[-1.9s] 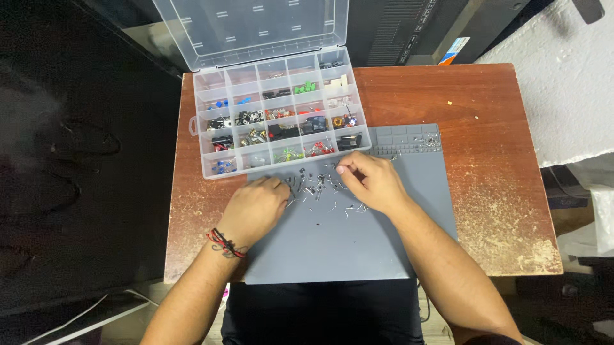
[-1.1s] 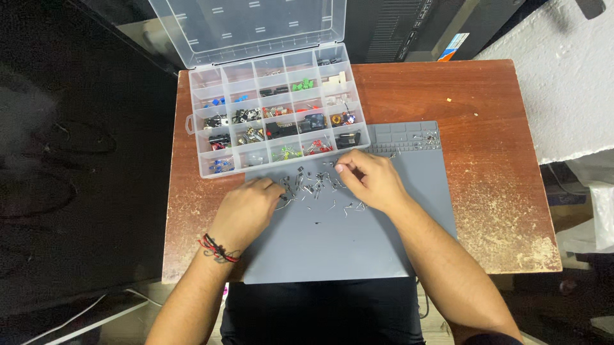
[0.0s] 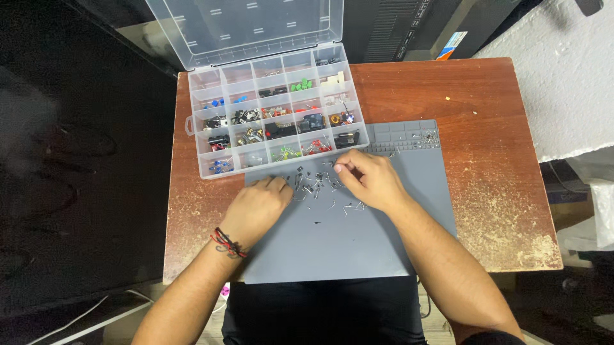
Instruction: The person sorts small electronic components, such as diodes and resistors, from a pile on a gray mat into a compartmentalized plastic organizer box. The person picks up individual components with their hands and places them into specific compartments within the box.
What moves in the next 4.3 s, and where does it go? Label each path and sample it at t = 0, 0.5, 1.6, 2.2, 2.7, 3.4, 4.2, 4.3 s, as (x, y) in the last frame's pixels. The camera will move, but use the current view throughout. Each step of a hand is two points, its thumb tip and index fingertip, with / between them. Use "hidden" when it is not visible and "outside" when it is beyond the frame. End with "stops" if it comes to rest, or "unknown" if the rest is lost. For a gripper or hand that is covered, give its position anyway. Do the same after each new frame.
small black diode: hidden (320, 183) (334, 172) stops
left hand: (280, 194)/(283, 199) (321, 187)/(320, 183) (331, 175)/(334, 168) (332, 177)/(333, 167) (332, 179)/(331, 171) (329, 172)/(327, 164) (327, 172)/(324, 170) (326, 172)/(324, 170)
right hand: (341, 168)/(340, 169) (333, 180)/(332, 168) (336, 173)/(337, 169) stops

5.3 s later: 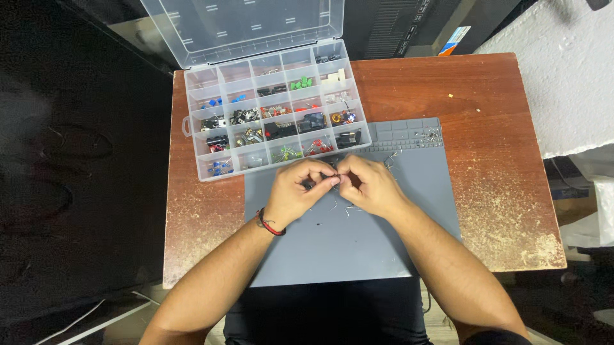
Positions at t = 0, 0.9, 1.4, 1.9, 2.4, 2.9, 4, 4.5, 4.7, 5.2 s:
small black diode: (338, 175) (333, 169) (331, 168) (340, 161) (353, 135) hidden hidden hidden hidden hidden
left hand: (337, 177)/(334, 173) (328, 173)/(325, 167) (328, 175)/(326, 168) (326, 175)/(329, 167) (325, 174)/(328, 168) (320, 172)/(327, 166) (324, 167)/(324, 160) stops
right hand: (341, 178)/(341, 176) (338, 169)/(332, 167) (337, 169)/(334, 165) (346, 159)/(343, 160) (361, 137)/(354, 130) (310, 59)/(305, 58) (334, 163)/(327, 159) (330, 164)/(327, 160) (327, 167)/(327, 162) (329, 166)/(329, 165)

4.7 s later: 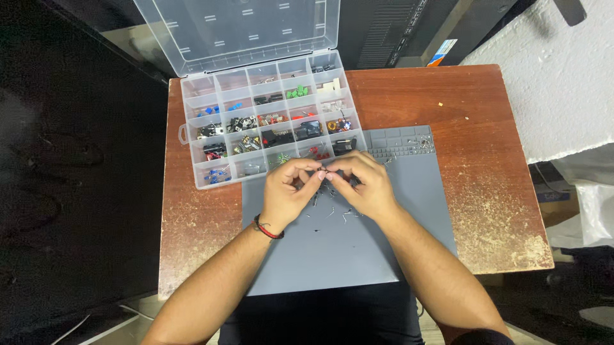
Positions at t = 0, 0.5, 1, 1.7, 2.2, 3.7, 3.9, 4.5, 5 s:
small black diode: (325, 170) (326, 171) (327, 172) (329, 172) (328, 175) (363, 149) (358, 145) hidden hidden
right hand: (327, 173)/(326, 169) (328, 173)/(329, 172) (332, 171)/(330, 170) (332, 170)/(332, 172) (332, 174)/(331, 173) (370, 145)/(364, 151) (362, 145)/(364, 143) (312, 82)/(304, 80) (312, 73)/(304, 65)

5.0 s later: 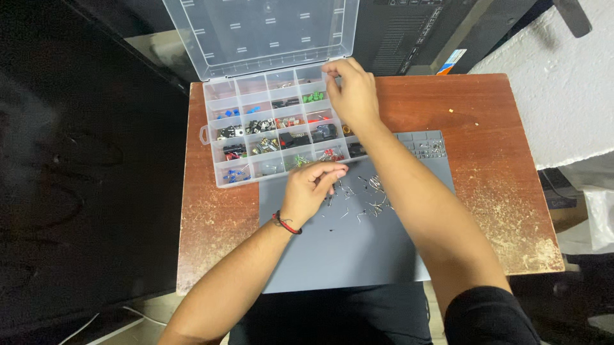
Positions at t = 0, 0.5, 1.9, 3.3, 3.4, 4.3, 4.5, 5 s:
small component with wire leads: hidden hidden hidden hidden hidden (333, 187) (342, 180) (348, 170)
left hand: (339, 172)/(345, 171) (334, 166)/(340, 165) (319, 189)/(318, 195) (329, 184)/(321, 185) (330, 185)/(322, 187) (327, 188)/(322, 188) (327, 193)/(322, 195) (336, 203)/(328, 204)
right hand: (331, 79)/(324, 70) (344, 168)/(338, 161) (348, 178)/(340, 173) (349, 181)/(351, 183) (344, 189)/(347, 185) (342, 188)/(337, 187) (349, 182)/(344, 178) (354, 176)/(351, 170)

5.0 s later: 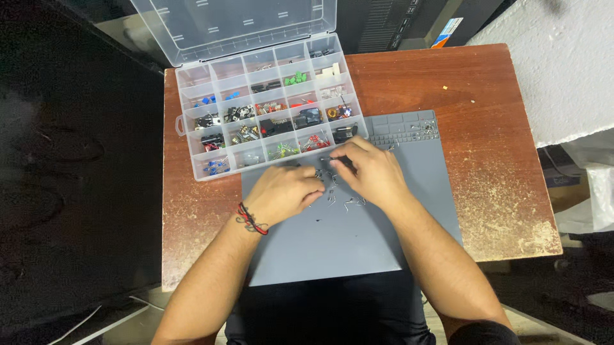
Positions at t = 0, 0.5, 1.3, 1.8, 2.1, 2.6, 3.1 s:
left hand: (319, 193)/(311, 194) (307, 189)/(298, 193) (318, 185)/(312, 188) (327, 187)/(321, 191) (321, 187)/(322, 192) (325, 185)/(324, 185) (315, 182)/(302, 187)
right hand: (337, 163)/(334, 158) (338, 158)/(332, 154) (337, 159)/(332, 154) (340, 152)/(333, 149) stops

